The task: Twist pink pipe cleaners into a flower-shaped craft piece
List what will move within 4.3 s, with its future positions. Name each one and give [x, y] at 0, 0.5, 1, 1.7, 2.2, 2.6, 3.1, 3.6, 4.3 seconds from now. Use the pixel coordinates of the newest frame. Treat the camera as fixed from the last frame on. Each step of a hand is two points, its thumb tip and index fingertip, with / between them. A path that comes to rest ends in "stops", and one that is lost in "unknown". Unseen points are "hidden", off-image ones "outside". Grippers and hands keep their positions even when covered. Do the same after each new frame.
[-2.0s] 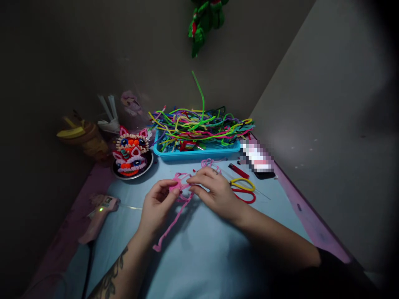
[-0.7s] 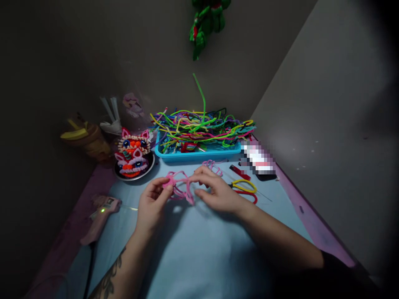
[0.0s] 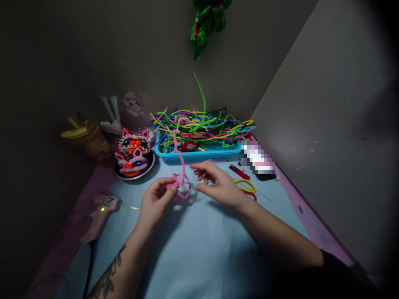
pink pipe cleaner flower piece: [180, 186] [182, 190] [185, 191] [183, 183] [187, 184] [188, 190] [199, 202] [190, 191] [187, 189]
left hand: [179, 186]/[175, 182] [187, 192]/[183, 189] [186, 195]/[180, 185] [187, 192]/[182, 185] [189, 194]/[185, 189] [188, 195]/[181, 190] [197, 213]/[192, 206] [184, 194]/[179, 190] [182, 194]/[177, 190]
right hand: [192, 187]/[189, 168] [189, 187]/[188, 186] [189, 188]/[193, 191] [184, 186]/[189, 191] [186, 187]/[189, 189] [206, 165]/[201, 159] [199, 174]/[193, 174] [214, 162]/[210, 161] [194, 189]/[198, 182]

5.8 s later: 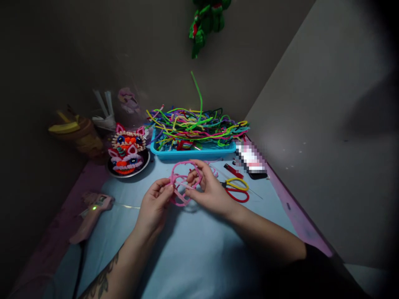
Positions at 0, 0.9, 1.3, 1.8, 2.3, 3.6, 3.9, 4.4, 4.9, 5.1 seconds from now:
pink pipe cleaner flower piece: [183, 184] [180, 184] [179, 180] [174, 176] [173, 180] [178, 189] [178, 189] [180, 188] [172, 182] [179, 187]
left hand: [176, 185]/[171, 182] [175, 186]/[169, 181] [173, 186]/[168, 181] [169, 184]/[162, 179] [171, 184]/[164, 181] [184, 193]/[178, 187] [183, 193]/[177, 187] [185, 194]/[181, 187] [173, 184]/[166, 178] [185, 194]/[179, 188]
right hand: [186, 192]/[189, 163] [185, 204]/[184, 161] [186, 195]/[188, 160] [189, 188]/[187, 175] [185, 225]/[181, 221] [187, 187]/[184, 188] [187, 189]/[181, 188] [187, 187]/[185, 191] [181, 204]/[175, 206] [189, 188]/[192, 192]

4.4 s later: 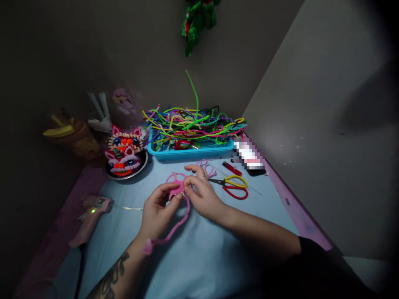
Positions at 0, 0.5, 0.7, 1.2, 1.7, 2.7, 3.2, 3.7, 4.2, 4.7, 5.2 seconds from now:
pink pipe cleaner flower piece: [178, 188] [170, 182] [176, 187] [181, 189] [179, 189] [179, 188] [181, 177] [179, 177] [183, 174] [178, 182] [179, 182]
left hand: [183, 194]/[178, 187] [170, 184]/[163, 178] [182, 194]/[177, 187] [184, 196]/[177, 183] [183, 196]/[174, 184] [174, 188]/[166, 178] [186, 196]/[163, 170] [176, 186]/[162, 168] [176, 188]/[161, 171] [179, 189]/[175, 179] [180, 189]/[178, 180]
right hand: [185, 187]/[183, 190] [179, 204]/[173, 206] [186, 188]/[190, 191] [186, 177]/[184, 172] [183, 186]/[184, 185] [180, 187]/[187, 192] [187, 175]/[188, 183] [186, 178]/[188, 183] [187, 174]/[191, 182] [178, 184]/[183, 188] [181, 183]/[186, 187]

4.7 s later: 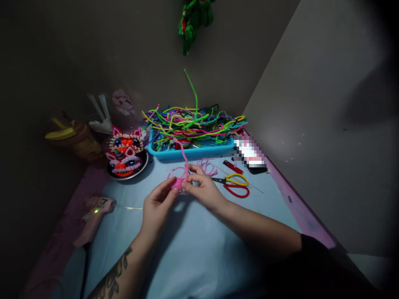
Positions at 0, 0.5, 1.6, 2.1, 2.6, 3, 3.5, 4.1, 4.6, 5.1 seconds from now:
pink pipe cleaner flower piece: [179, 181] [180, 181] [184, 188] [180, 185] [180, 185] [179, 184] [180, 183] [175, 181] [177, 187] [178, 186]
left hand: [179, 188]/[175, 179] [181, 189]/[178, 179] [184, 194]/[176, 187] [179, 188]/[172, 181] [178, 189]/[172, 182] [176, 186]/[169, 180] [176, 187]/[170, 180] [175, 187]/[168, 181] [183, 191]/[176, 185] [182, 192]/[176, 185]
right hand: [179, 184]/[184, 187] [181, 183]/[187, 186] [206, 158]/[199, 150] [200, 164]/[197, 163] [184, 184]/[185, 182] [188, 202]/[178, 175] [181, 194]/[189, 159] [181, 225]/[178, 233] [185, 185]/[182, 186] [185, 187]/[181, 189]

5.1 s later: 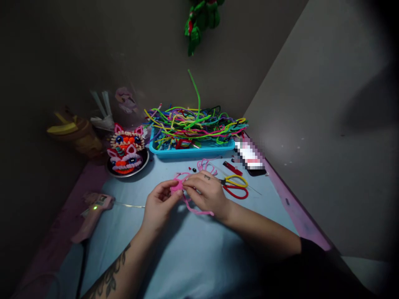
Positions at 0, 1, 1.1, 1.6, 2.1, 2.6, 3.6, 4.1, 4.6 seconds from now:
pink pipe cleaner flower piece: [179, 185] [181, 185] [181, 185] [180, 184] [175, 180] [174, 179] [180, 185] [184, 177] [178, 182]
left hand: [183, 192]/[177, 184] [181, 189]/[177, 183] [181, 189]/[177, 183] [185, 189]/[180, 184] [175, 183]/[168, 178] [175, 183]/[169, 179] [182, 189]/[171, 173] [177, 185]/[169, 179] [181, 186]/[173, 174]
right hand: [186, 187]/[182, 188] [189, 187]/[182, 184] [189, 186]/[182, 184] [185, 183]/[184, 189] [183, 187]/[183, 189] [187, 186]/[183, 172] [185, 181]/[187, 186] [188, 173]/[190, 179] [181, 181]/[183, 181]

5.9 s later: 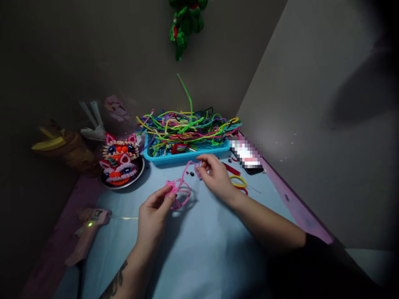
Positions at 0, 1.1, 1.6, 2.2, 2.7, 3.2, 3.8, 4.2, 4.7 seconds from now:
pink pipe cleaner flower piece: [178, 194] [180, 129] [178, 129] [182, 122] [184, 123] [184, 121] [177, 118] [178, 125] [182, 124]
left hand: [176, 192]/[172, 187] [175, 130]/[172, 119] [174, 131]/[172, 122] [179, 123]/[174, 117] [179, 123]/[174, 116] [179, 123]/[174, 116] [176, 122]/[170, 116] [179, 124]/[173, 118] [186, 131]/[182, 124]
right hand: [197, 167]/[195, 162] [210, 110]/[215, 112] [182, 130]/[190, 130] [173, 136]/[181, 118] [175, 143]/[182, 129] [179, 131]/[186, 127] [171, 146]/[171, 154] [219, 129]/[197, 134] [192, 123]/[190, 127]

